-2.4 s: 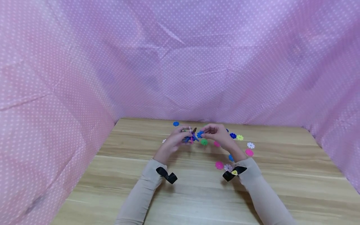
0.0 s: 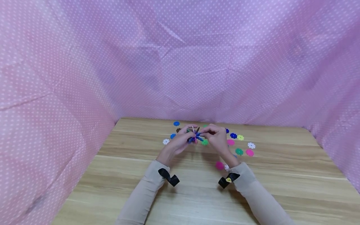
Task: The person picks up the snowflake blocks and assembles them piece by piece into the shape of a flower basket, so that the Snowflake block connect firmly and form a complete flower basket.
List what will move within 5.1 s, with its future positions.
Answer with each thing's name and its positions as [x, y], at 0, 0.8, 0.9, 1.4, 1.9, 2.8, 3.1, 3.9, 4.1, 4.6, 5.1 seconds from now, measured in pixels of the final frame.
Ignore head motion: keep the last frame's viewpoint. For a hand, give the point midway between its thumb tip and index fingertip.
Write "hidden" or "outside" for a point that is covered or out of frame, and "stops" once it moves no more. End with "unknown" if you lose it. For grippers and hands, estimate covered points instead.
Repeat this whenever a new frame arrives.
pink snowflake block: [220, 165] [220, 165] [220, 165] [220, 165] [219, 164] [210, 137] [207, 128] [204, 127] stops
right hand: [199, 133] [199, 134] [201, 136] [217, 161] [218, 166] [210, 137] [207, 127] [203, 126] stops

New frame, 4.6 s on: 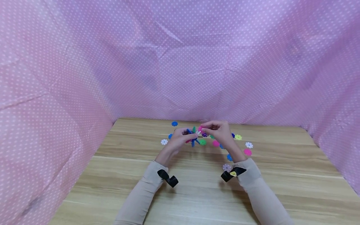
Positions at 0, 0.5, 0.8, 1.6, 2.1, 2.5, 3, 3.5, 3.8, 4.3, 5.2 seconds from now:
multicolored snowflake block assembly: [193, 136] [191, 133] [188, 130] [187, 130] [189, 131] [190, 132] [194, 135] [193, 135] [193, 135] [193, 135] [190, 131]
pink snowflake block: [200, 129] [200, 129] [198, 129] [196, 129] [199, 132] [200, 134] [204, 138] [204, 139] [203, 138] [203, 138] [196, 138]
white snowflake block: [227, 167] [227, 167] [227, 167] [227, 167] [220, 165] [221, 164] [215, 144] [204, 129] [204, 130] [202, 130] [200, 132]
left hand: [196, 135] [194, 133] [191, 127] [189, 128] [192, 129] [193, 130] [197, 134] [197, 135] [197, 134] [197, 135] [193, 126]
right hand: [201, 129] [200, 128] [199, 128] [220, 162] [219, 167] [220, 167] [212, 144] [202, 128] [201, 128] [200, 128] [199, 129]

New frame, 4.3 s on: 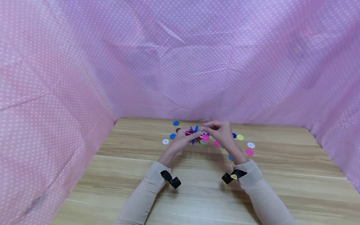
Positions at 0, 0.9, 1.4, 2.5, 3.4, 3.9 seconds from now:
pink snowflake block: [205, 138] [198, 138] [196, 140] [197, 143] stops
white snowflake block: [204, 130] [202, 132] [200, 134] [203, 137] stops
blue snowflake block: [231, 158] [231, 158] [231, 158] [232, 157] [208, 131] [205, 131]
left hand: [199, 135] [194, 126] [193, 126] [196, 130] [197, 132] [198, 132]
right hand: [202, 128] [201, 129] [213, 137] [231, 159] [209, 129] [205, 129]

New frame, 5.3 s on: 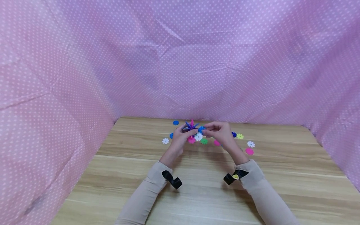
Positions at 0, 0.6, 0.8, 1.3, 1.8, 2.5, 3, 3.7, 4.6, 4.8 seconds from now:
pink snowflake block: [192, 140] [188, 138] [188, 138] [188, 139] [188, 140] [189, 141] [188, 141] [188, 141] [178, 126] [177, 126]
white snowflake block: [199, 136] [194, 136] [195, 137] [194, 137] [194, 139] [195, 141] [194, 141] [194, 141] [181, 129] [180, 130]
blue snowflake block: [201, 130] [200, 131] [200, 132] [201, 134] [200, 136] [201, 137] [201, 137] [201, 137] [190, 134] [189, 135]
green snowflake block: [239, 150] [239, 150] [239, 150] [238, 150] [237, 151] [214, 134] [202, 129] [201, 129] [196, 130] [195, 130]
right hand: [203, 130] [216, 136] [227, 143] [236, 151] [236, 154] [212, 134] [203, 128] [202, 128] [204, 131] [217, 133]

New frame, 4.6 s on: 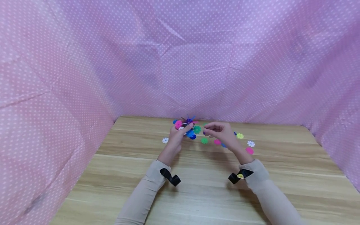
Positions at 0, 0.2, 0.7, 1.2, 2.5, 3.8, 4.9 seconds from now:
green snowflake block: [197, 129] [196, 130] [197, 131] [198, 132] [198, 134] [198, 135] [192, 139]
pink snowflake block: [250, 151] [250, 151] [250, 151] [250, 151] [203, 125] [202, 128] [200, 136]
right hand: [204, 130] [217, 133] [246, 148] [248, 153] [203, 124] [201, 128] [220, 140]

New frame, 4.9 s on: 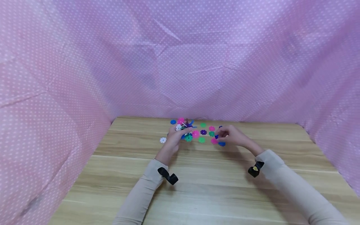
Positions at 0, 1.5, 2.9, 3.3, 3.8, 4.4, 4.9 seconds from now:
pink snowflake block: hidden [220, 140] [200, 128] [199, 128] [198, 128] [200, 129] [201, 130]
right hand: [216, 139] [219, 139] [199, 127] [198, 127] [209, 125] [221, 143] [220, 145]

